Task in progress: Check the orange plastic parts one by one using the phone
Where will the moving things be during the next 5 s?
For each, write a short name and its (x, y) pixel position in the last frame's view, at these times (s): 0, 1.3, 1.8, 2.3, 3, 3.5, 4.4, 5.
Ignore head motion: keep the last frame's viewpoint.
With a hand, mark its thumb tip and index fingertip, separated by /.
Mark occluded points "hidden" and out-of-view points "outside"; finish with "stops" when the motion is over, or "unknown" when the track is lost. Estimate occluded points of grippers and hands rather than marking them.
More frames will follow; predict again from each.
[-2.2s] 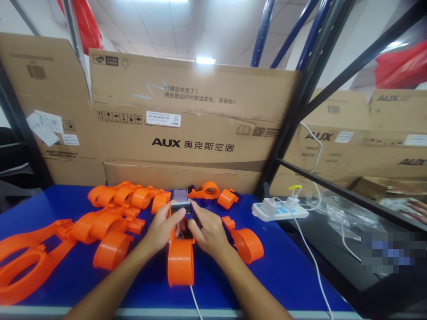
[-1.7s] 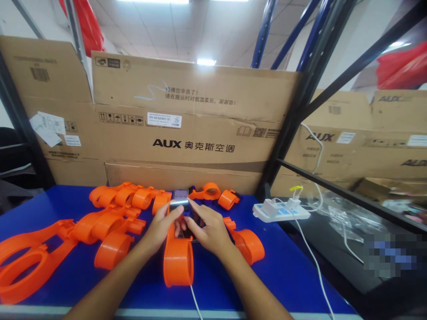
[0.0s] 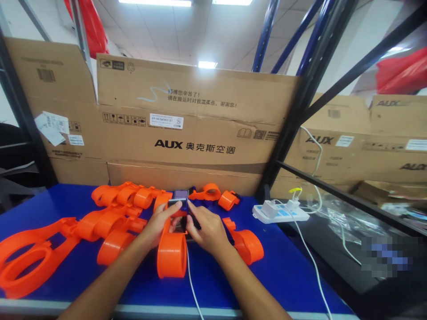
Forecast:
orange plastic tape dispenser: (172, 247) (170, 253) (167, 234) (169, 236) (175, 244) (173, 244) (168, 242) (183, 260)
blue plastic guard: (186, 206) (197, 214) (214, 194) hidden hidden hidden hidden hidden
black plastic clip: (175, 204) (181, 208) (168, 194) (169, 195) (177, 202) (191, 202) hidden hidden
small metal blade: hidden hidden hidden hidden hidden hidden (174, 194) (190, 210)
left hand: (182, 201)/(179, 214) (186, 209)/(183, 218) (167, 191)/(166, 213) (168, 192)/(168, 212) (180, 201)/(178, 212) unknown
right hand: (191, 217)/(187, 202) (198, 214)/(191, 207) (215, 193)/(211, 194) (217, 198)/(212, 191) (195, 206)/(190, 193) (194, 206)/(192, 199) (193, 220)/(193, 220) (192, 209)/(191, 210)

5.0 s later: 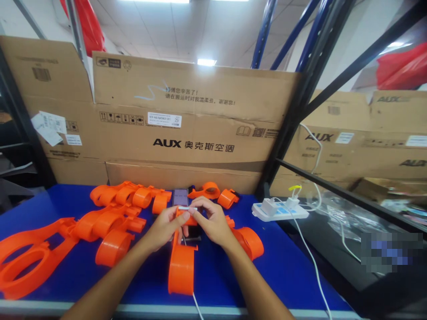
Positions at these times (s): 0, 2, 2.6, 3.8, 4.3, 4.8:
orange plastic tape dispenser: (181, 260) (161, 228) (178, 207) (59, 199) (74, 207) (72, 205)
left hand: (189, 213)/(192, 217) (152, 187)/(157, 204) (169, 194)/(174, 194) (79, 188)/(63, 195) (91, 195)/(83, 191) (163, 210)/(162, 196)
right hand: (190, 208)/(189, 209) (178, 226)/(175, 223) (182, 219)/(187, 193) (205, 204)/(197, 192) (218, 173)/(216, 173) (210, 190)/(209, 183)

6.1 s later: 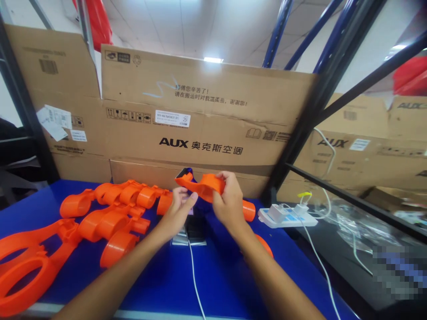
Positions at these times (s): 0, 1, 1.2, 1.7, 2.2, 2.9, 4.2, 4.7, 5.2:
orange plastic tape dispenser: (204, 186) (200, 206) (190, 217) (188, 238) (188, 239) (188, 238) hidden (172, 225) (185, 243)
blue plastic guard: (186, 173) (183, 183) (184, 188) hidden hidden hidden hidden (176, 184) hidden
black plastic clip: hidden (176, 182) (176, 182) (186, 193) (186, 194) (185, 194) hidden hidden (191, 198)
left hand: (193, 193)/(188, 190) (185, 194)/(185, 195) (181, 193)/(183, 193) (187, 196)/(189, 195) (188, 197)/(190, 198) (186, 197)/(188, 199) unknown
right hand: (217, 189)/(217, 177) (205, 212)/(215, 201) (214, 212)/(210, 198) (196, 204)/(198, 213) (197, 206)/(200, 217) (198, 205)/(201, 216) (168, 225)/(164, 218) (181, 216)/(178, 213) (197, 209)/(197, 192)

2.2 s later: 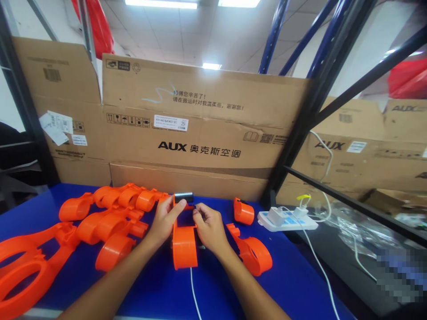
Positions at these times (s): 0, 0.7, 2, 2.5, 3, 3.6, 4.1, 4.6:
orange plastic tape dispenser: (184, 242) (185, 241) hidden (170, 228) (182, 246) (182, 249) (183, 251) (183, 240)
blue plastic guard: hidden hidden hidden (173, 187) hidden hidden hidden (189, 198)
right hand: (195, 209)/(197, 220) (195, 208)/(199, 219) (165, 229)/(162, 222) (178, 219)/(176, 217) (195, 212)/(194, 195) (195, 214)/(190, 197) (197, 214)/(190, 199) (197, 213)/(193, 195)

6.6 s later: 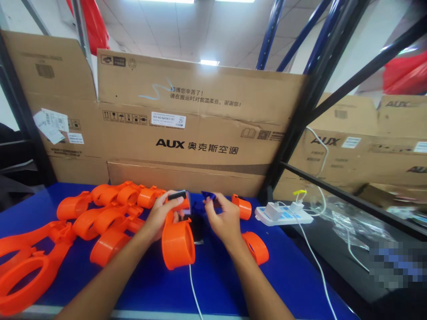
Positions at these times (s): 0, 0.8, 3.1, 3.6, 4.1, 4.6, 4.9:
black plastic clip: (176, 196) (176, 196) (184, 219) hidden hidden hidden hidden
right hand: (209, 198)/(205, 197) (212, 195)/(212, 195) (180, 221)/(177, 214) (178, 219)/(176, 214) (190, 206)/(186, 202) (194, 201)/(192, 199) (195, 199)/(195, 200)

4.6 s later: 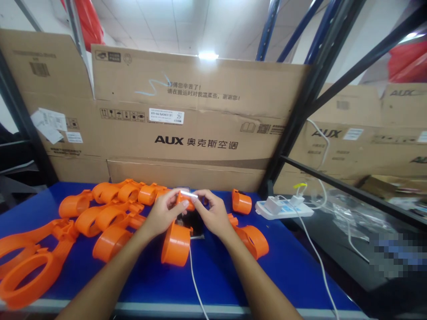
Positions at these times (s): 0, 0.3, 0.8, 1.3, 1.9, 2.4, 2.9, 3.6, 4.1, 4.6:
orange plastic tape dispenser: (176, 237) (175, 237) (153, 217) (158, 218) (181, 203) (220, 179) (218, 186) stops
orange plastic tape dispenser: (241, 203) (241, 203) (241, 203) (241, 203) (241, 203) (241, 203) (241, 203) (244, 205) (246, 184) (184, 199)
left hand: (189, 202)/(190, 194) (187, 199)/(187, 194) (158, 178)/(164, 180) (162, 181)/(167, 183) (166, 181)/(166, 179) (173, 186)/(171, 182) (175, 188)/(173, 183) (177, 190)/(175, 185) (182, 195)/(182, 191) (166, 182)/(173, 183)
right hand: (194, 196)/(192, 195) (195, 195)/(195, 195) (203, 194)/(203, 197) (182, 229)/(180, 226) (189, 206)/(187, 188) (222, 171)/(222, 176) (222, 178)/(223, 182) (233, 198)/(236, 192) (233, 175)/(233, 171) (178, 203)/(172, 195)

